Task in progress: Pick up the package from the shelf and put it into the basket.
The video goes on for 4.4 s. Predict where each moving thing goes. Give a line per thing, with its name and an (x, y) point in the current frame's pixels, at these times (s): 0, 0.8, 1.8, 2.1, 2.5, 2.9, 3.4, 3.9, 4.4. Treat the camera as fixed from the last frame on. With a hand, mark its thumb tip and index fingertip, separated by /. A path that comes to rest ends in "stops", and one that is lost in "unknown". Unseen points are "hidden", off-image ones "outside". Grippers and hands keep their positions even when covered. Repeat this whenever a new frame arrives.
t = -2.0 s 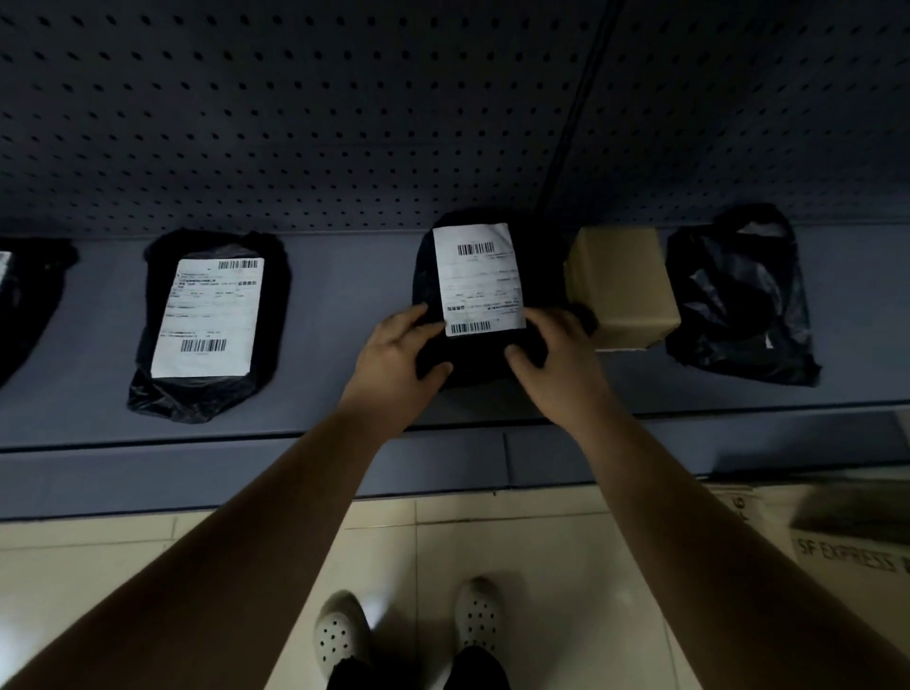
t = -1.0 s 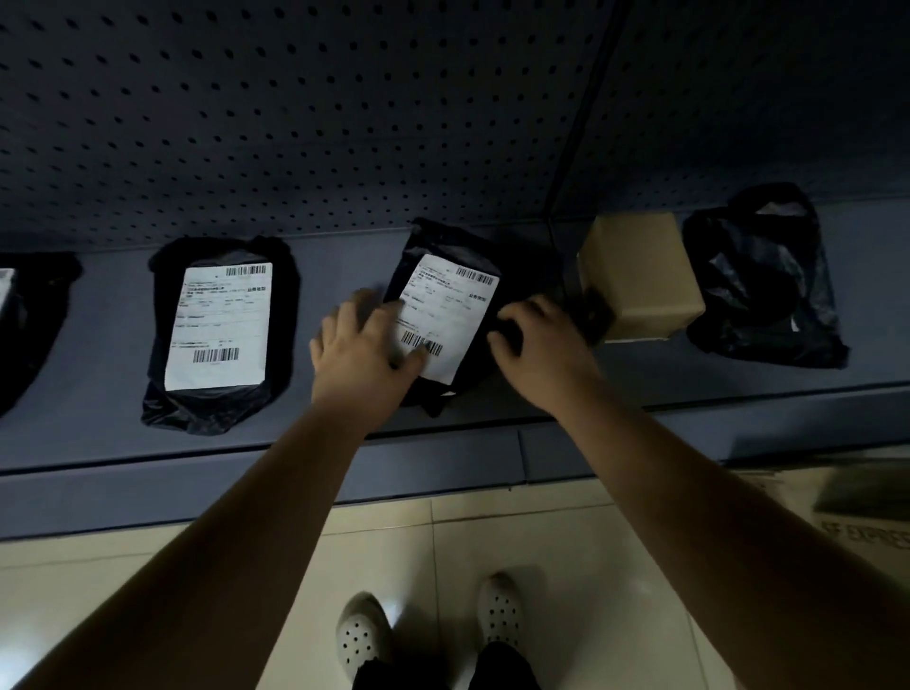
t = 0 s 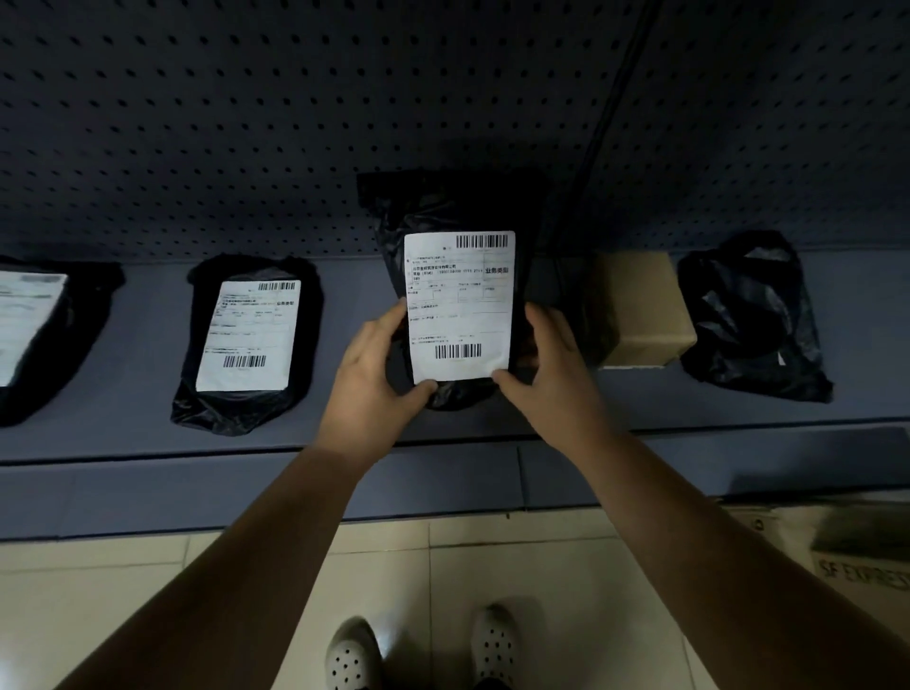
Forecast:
black mailer bag with white label: (458, 287) (454, 315) (471, 324) stops
small cardboard box with label: (638, 309) (638, 309) (634, 311) (626, 306) (625, 310) (616, 306) (634, 317) (620, 312) (616, 317)
left hand: (430, 383)/(408, 298) (432, 383)/(414, 310) (609, 371)/(591, 316) (638, 358)/(608, 318) (657, 364)/(640, 318) (625, 358)/(607, 333) (661, 335)/(644, 304) (632, 336)/(607, 312) (611, 347)/(596, 322)
right hand: (494, 368)/(522, 299) (490, 366)/(517, 297) (692, 333)/(698, 305) (669, 328)/(661, 303) (702, 318)/(675, 313) (670, 317)/(663, 290) (669, 356)/(673, 310) (674, 351)/(672, 305) (681, 321)/(670, 304)

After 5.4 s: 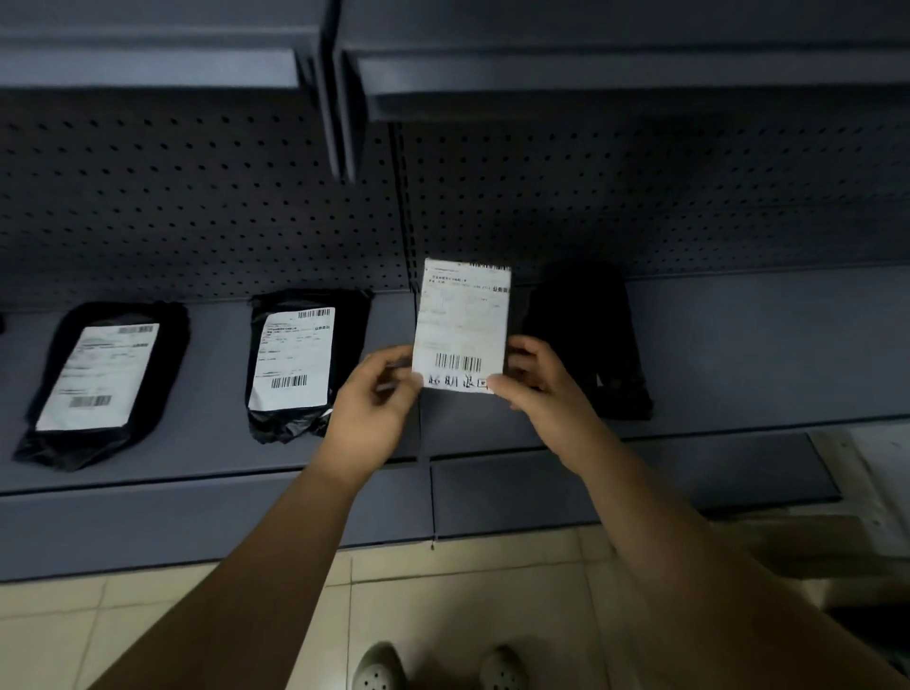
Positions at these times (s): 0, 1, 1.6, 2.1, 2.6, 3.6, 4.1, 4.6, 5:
small cardboard box with label: (464, 326) (495, 456) hidden hidden hidden outside outside outside outside
left hand: (417, 376)/(422, 352) (305, 530)/(337, 412) unknown
right hand: (488, 377)/(500, 341) (493, 610)/(495, 515) unknown

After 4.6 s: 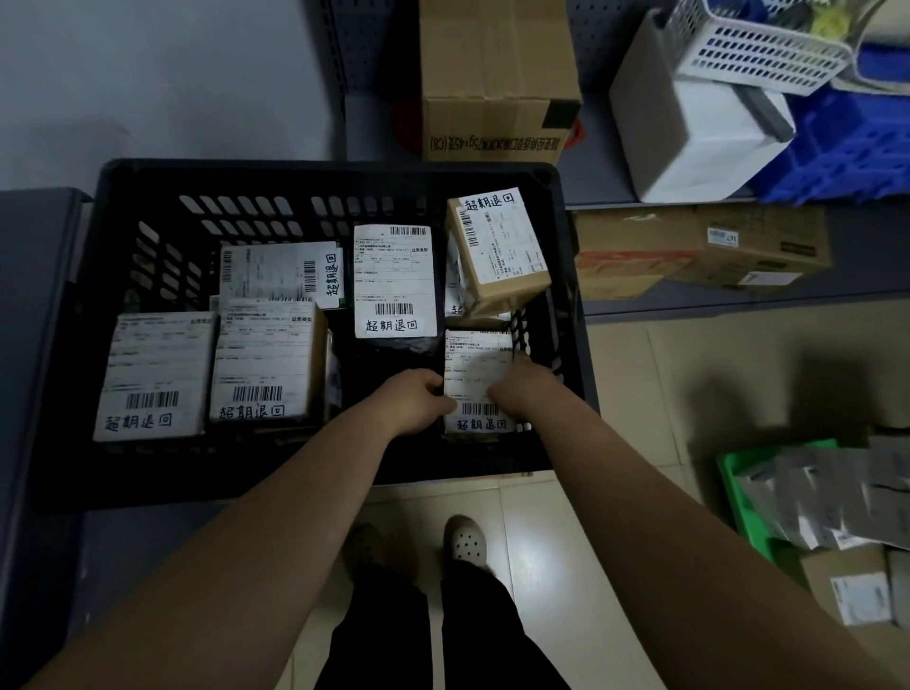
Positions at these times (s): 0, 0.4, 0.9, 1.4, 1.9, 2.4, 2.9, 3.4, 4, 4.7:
small cardboard box with label: (479, 381) (474, 402) (474, 402) (474, 402) hidden hidden hidden hidden hidden hidden
left hand: (456, 401)/(451, 384) (426, 385)/(413, 347) outside/(13, 610) outside outside outside outside outside outside outside
right hand: (496, 386)/(518, 360) (476, 367)/(475, 327) (218, 561)/(181, 477) outside outside outside outside outside outside outside

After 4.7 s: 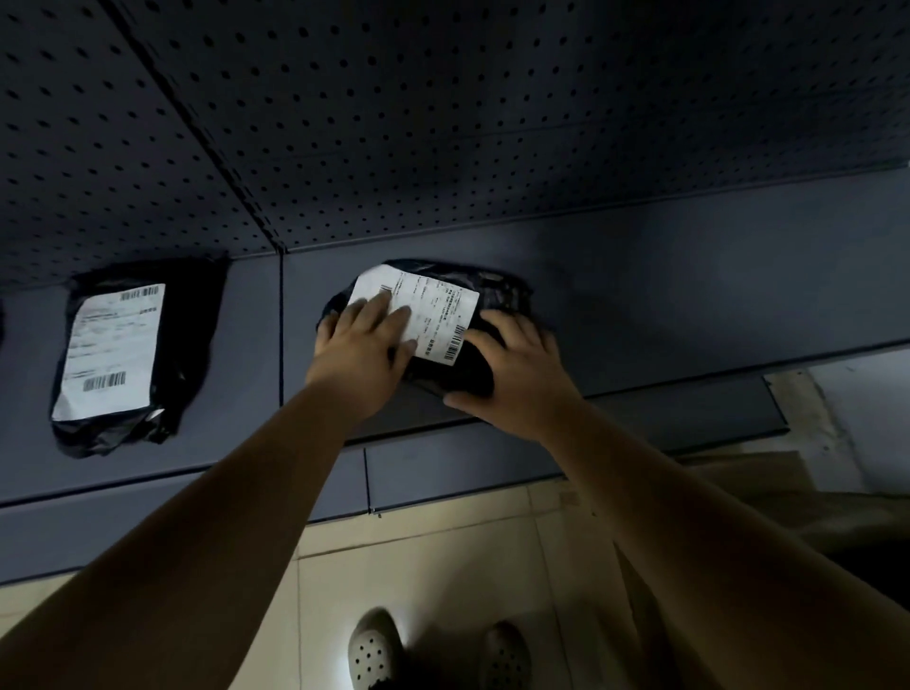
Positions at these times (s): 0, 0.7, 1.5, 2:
crinkled black mailer bag with label: (429, 322) (445, 331) (428, 250) (422, 273)
left hand: (410, 338)/(404, 307) (417, 366)/(382, 321) (397, 368)/(365, 302) (389, 394)/(355, 323)
right hand: (452, 391)/(465, 335) (487, 324)/(507, 301) (473, 343)/(489, 288) (460, 373)/(470, 313)

